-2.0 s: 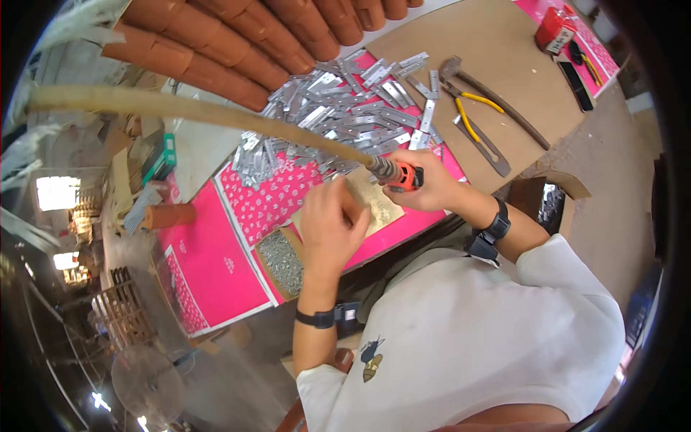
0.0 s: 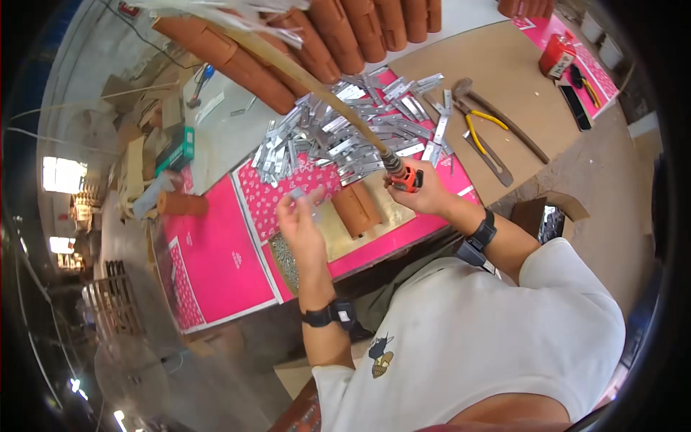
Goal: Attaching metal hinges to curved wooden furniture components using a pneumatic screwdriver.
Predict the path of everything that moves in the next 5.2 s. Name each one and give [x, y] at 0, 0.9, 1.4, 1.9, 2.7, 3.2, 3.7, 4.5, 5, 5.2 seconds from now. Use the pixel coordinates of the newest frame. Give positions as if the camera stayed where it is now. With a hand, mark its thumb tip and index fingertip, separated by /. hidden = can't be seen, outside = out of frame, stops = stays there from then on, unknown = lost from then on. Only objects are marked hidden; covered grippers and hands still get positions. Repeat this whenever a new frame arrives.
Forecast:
flat silver metal hinge: [299, 195] [346, 190] [354, 204] [357, 209] stops
left hand: [298, 200]/[299, 194] [342, 187]/[335, 173] [352, 200]/[344, 187] [356, 206]/[351, 192] [351, 196]/[346, 188] [354, 197]/[349, 193] [352, 197]/[348, 193] [341, 192]/[345, 195] stops

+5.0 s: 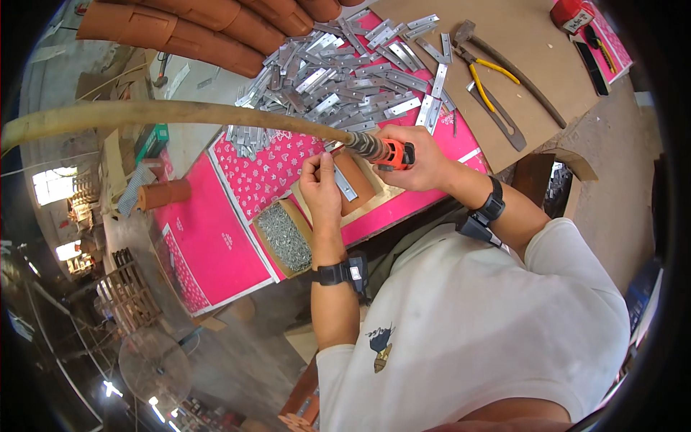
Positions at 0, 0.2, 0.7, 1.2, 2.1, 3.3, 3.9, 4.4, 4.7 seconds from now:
red pneumatic screwdriver: [390, 153] [393, 149] [393, 146] [391, 145] [398, 137] [395, 137] [397, 132] [392, 137] [391, 137]
left hand: [326, 156]/[331, 160] [327, 155]/[328, 156] [330, 157]/[325, 152] [295, 232]/[289, 226] [285, 235]/[282, 232] [272, 237]/[279, 231] [300, 219]/[301, 210] [313, 212]/[317, 204] [317, 209]/[319, 202]
right hand: [381, 174]/[374, 151] [382, 172]/[376, 149] [381, 169]/[375, 149] [380, 167]/[375, 148] [381, 159]/[377, 145] [382, 158]/[381, 146] [383, 152]/[382, 143] [379, 156]/[377, 144] [379, 158]/[377, 145]

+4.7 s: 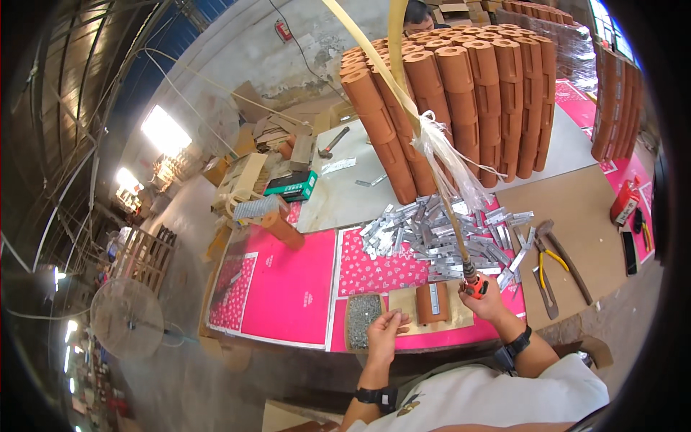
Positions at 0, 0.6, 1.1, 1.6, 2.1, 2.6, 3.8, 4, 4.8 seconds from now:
red pneumatic screwdriver: [474, 285] [478, 283] [481, 282] [484, 278] [473, 269] [468, 280] [462, 281] [463, 282] [472, 273]
small silver screw: hidden hidden hidden [425, 325] [446, 320] [444, 324] hidden hidden hidden
left hand: [397, 315]/[400, 311] [398, 314]/[402, 308] [406, 318]/[411, 313] [425, 330]/[427, 325] [440, 329]/[441, 322] [442, 328]/[441, 323] [446, 314]/[428, 292] [453, 318]/[421, 291] [446, 322]/[415, 293]
right hand: [460, 296]/[463, 287] [464, 293]/[466, 285] [467, 292]/[469, 284] [464, 301]/[459, 288] [443, 284]/[440, 270] [440, 293]/[437, 279] [437, 291]/[434, 274] [438, 292]/[435, 276] [448, 289]/[446, 275]

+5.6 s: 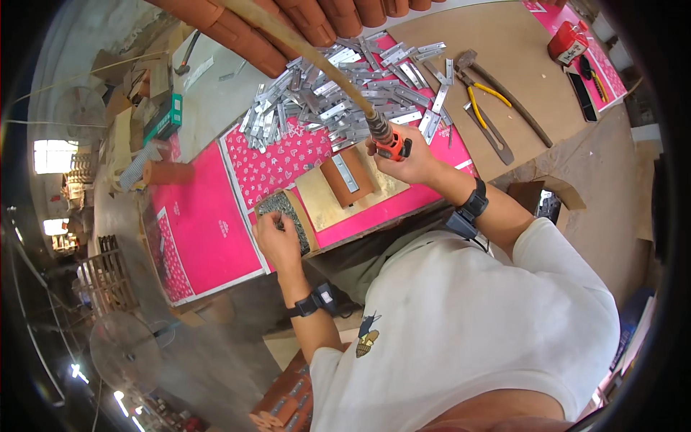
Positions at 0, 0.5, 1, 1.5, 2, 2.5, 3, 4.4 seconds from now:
red pneumatic screwdriver: [391, 144] [385, 139] [391, 141] [395, 135] [397, 125] [390, 126] [322, 151] [360, 138]
small silver screw: hidden hidden hidden hidden hidden [331, 196] hidden [367, 197]
left hand: [284, 216]/[281, 216] [276, 215]/[277, 214] [295, 216]/[295, 209] [305, 209]/[305, 200] [318, 202]/[323, 191] [335, 199]/[338, 186] [359, 215]/[357, 205] [367, 203]/[363, 196]
right hand: [379, 159]/[372, 146] [372, 160]/[370, 143] [375, 159]/[372, 146] [381, 150]/[378, 139] [384, 143]/[381, 135] [377, 142]/[375, 137] [311, 204]/[304, 190] [330, 185]/[313, 165]

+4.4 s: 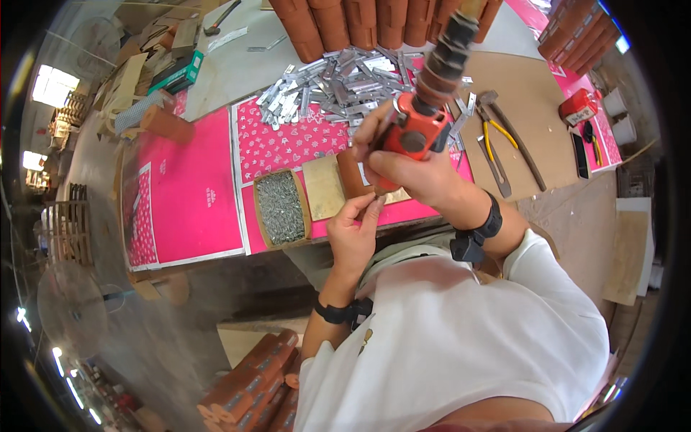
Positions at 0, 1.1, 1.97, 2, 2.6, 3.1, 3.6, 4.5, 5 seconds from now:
red pneumatic screwdriver: [416, 127] [400, 111] [393, 110] [393, 110] [390, 113] [392, 110] [432, 153] stops
brown wooden cylinder: [354, 174] [370, 176] [364, 172] [364, 172] [362, 170] [362, 170] [377, 168] [363, 165] [361, 170]
small silver screw: [378, 197] [363, 155] hidden hidden hidden hidden hidden hidden hidden
left hand: [377, 202]/[373, 195] [362, 162]/[359, 155] [364, 172]/[349, 151] [364, 172]/[349, 151] [364, 174]/[346, 150] [364, 175]/[347, 151] [381, 190]/[368, 139] [365, 187]/[336, 144] [351, 165]/[339, 152]
right hand: [372, 164]/[364, 139] [368, 125]/[367, 105] [363, 127]/[357, 109] [364, 126]/[358, 109] [360, 128]/[357, 113] [363, 129]/[357, 113] [413, 163]/[412, 150] stops

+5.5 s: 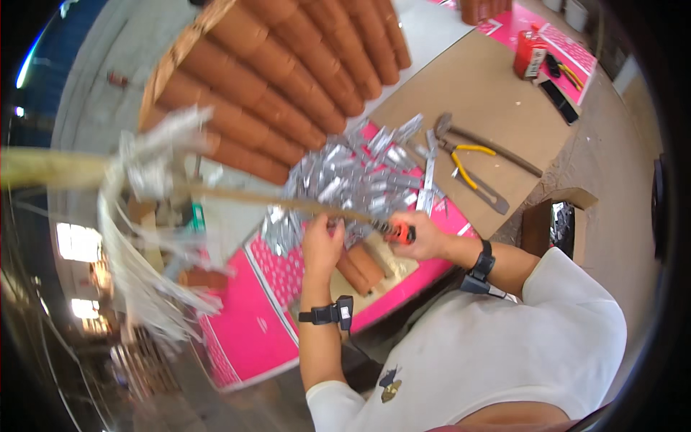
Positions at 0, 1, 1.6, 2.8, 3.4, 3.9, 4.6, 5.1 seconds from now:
red pneumatic screwdriver: [398, 231] [381, 235] [389, 233] [393, 225] [394, 228] [395, 229] [391, 231] [388, 231]
flat silver metal hinge: hidden [299, 242] [325, 292] [349, 259] [361, 269] stops
left hand: [343, 229]/[333, 215] [310, 240]/[303, 235] [313, 291]/[312, 282] [341, 248]/[335, 242] [351, 255]/[347, 251] [354, 253]/[350, 248] [348, 255]/[344, 248] [347, 255]/[347, 252]

